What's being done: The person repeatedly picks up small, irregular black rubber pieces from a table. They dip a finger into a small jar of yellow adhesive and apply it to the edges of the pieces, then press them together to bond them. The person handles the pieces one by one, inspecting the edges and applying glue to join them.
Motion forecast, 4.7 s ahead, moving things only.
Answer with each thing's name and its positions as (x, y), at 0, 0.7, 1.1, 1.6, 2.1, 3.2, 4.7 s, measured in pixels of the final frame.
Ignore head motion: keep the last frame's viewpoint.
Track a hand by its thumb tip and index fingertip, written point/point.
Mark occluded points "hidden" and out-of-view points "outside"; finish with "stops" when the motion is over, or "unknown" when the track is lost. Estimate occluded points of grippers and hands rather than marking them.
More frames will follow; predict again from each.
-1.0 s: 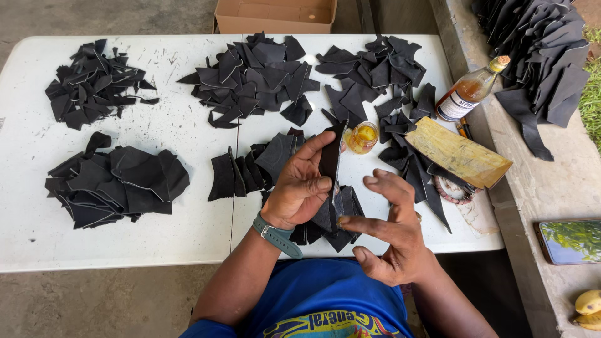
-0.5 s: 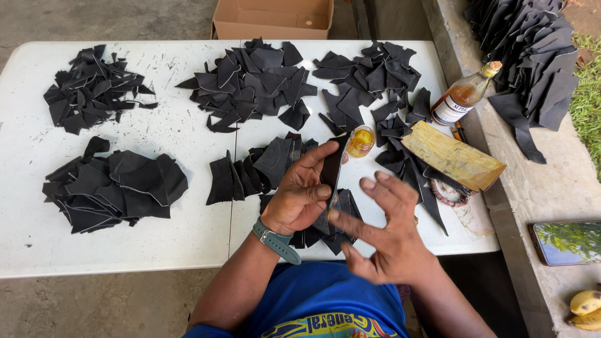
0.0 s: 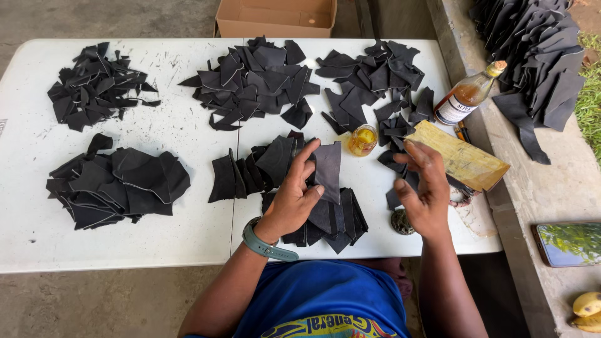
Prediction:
black rubber piece, four-sided: (326, 169) (309, 167) (303, 195) (309, 206) (307, 214) stops
black rubber piece, pointed: (353, 104) (353, 104) (353, 104) (353, 104) (361, 83) (314, 156) (326, 165)
left hand: (322, 186)/(316, 139) (302, 178)/(298, 155) (292, 192)/(303, 187) (301, 201)/(310, 203) (295, 190)/(298, 177) (318, 166)/(315, 135) (321, 178)/(330, 150)
right hand: (397, 182)/(407, 144) (402, 200)/(415, 169) (402, 131)/(418, 98) (351, 121)/(365, 74) (371, 103)/(392, 65) (362, 150)/(363, 132) (345, 225)/(330, 189)

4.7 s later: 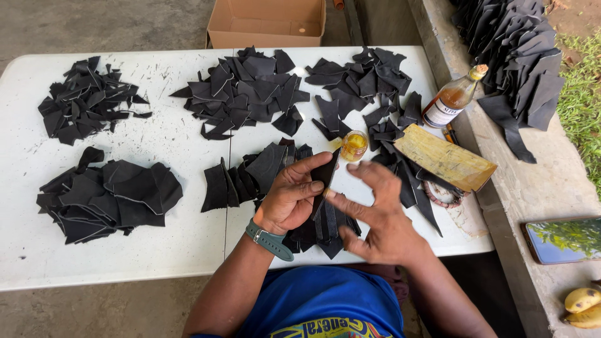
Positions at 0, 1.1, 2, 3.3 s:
black rubber piece, pointed: (324, 173) (322, 170) (310, 169) (310, 173)
left hand: (319, 186)/(328, 157) (325, 187)/(328, 156) (311, 185)/(311, 155) (312, 187)/(313, 161)
right hand: (345, 232)/(329, 197) (353, 228)/(339, 197) (368, 163)/(367, 143) (359, 159)/(370, 145)

